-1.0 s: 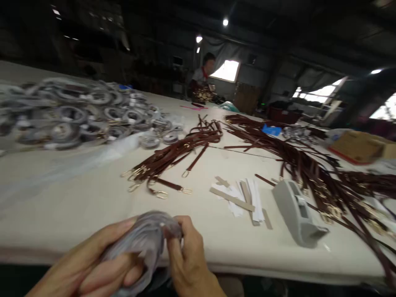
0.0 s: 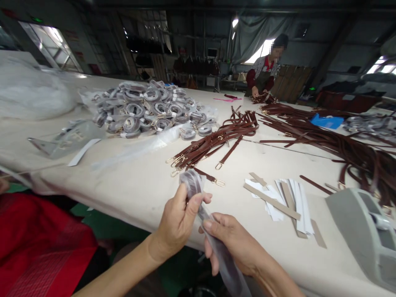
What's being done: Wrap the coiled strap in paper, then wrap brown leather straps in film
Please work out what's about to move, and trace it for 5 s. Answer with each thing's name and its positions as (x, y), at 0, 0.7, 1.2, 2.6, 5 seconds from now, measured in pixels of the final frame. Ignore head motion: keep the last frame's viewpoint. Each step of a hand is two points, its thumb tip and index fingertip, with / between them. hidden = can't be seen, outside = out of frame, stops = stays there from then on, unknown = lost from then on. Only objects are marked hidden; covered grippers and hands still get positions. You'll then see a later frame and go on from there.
coiled strap in translucent film: (193, 188) (201, 225) (192, 243) (204, 211) hidden
tan and white paper strip: (272, 201) (272, 201) (272, 201) (272, 201) (269, 194)
left hand: (198, 195)/(202, 198) (210, 244)/(198, 246) (190, 215)/(190, 256) (205, 227)/(211, 219) unknown
right hand: (205, 222)/(207, 234) (218, 244)/(220, 249) (217, 216)/(225, 229) (211, 228)/(211, 216) (280, 207)/(281, 209)

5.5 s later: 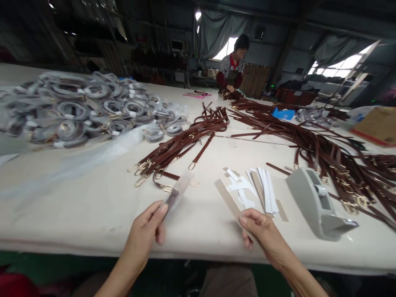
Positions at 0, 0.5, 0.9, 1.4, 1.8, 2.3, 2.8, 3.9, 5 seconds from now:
coiled strap in translucent film: (176, 195) (180, 200) (183, 203) (204, 219) (206, 220) (201, 219) (194, 221) (189, 221) (194, 207)
tan and white paper strip: (231, 205) (202, 232) (202, 234) (190, 206) (190, 199) (192, 198) (200, 233) (210, 232) (191, 217)
left hand: (169, 207)/(170, 212) (172, 208)/(169, 212) (175, 213)/(171, 216) (197, 224)/(195, 222) (198, 226)/(198, 231) (196, 224)/(196, 232) (197, 235)/(205, 239) (196, 228)/(198, 233) (193, 218)/(188, 218)
right hand: (241, 217)/(243, 226) (212, 237)/(217, 251) (208, 235)/(212, 247) (203, 222)/(203, 237) (201, 231)/(205, 234) (216, 240)/(203, 240) (205, 232)/(205, 239) (198, 230)/(188, 233) (198, 220)/(200, 232)

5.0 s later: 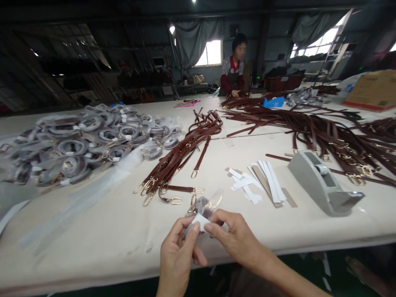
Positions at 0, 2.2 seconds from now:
coiled strap in translucent film: (201, 213) (227, 205)
tan and white paper strip: (200, 223) (223, 214)
left hand: (202, 223)/(198, 225) (226, 214)/(219, 216)
right hand: (207, 225)/(212, 235) (327, 217)/(331, 229)

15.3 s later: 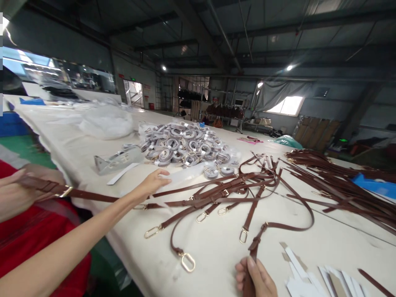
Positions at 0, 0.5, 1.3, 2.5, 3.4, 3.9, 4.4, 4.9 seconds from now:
brown leather strap with gold buckle: hidden (262, 234) (213, 278) (216, 275) (214, 273) (213, 288) (211, 293) (210, 292)
long translucent film sleeve: (179, 176) (172, 208) outside outside outside outside outside outside

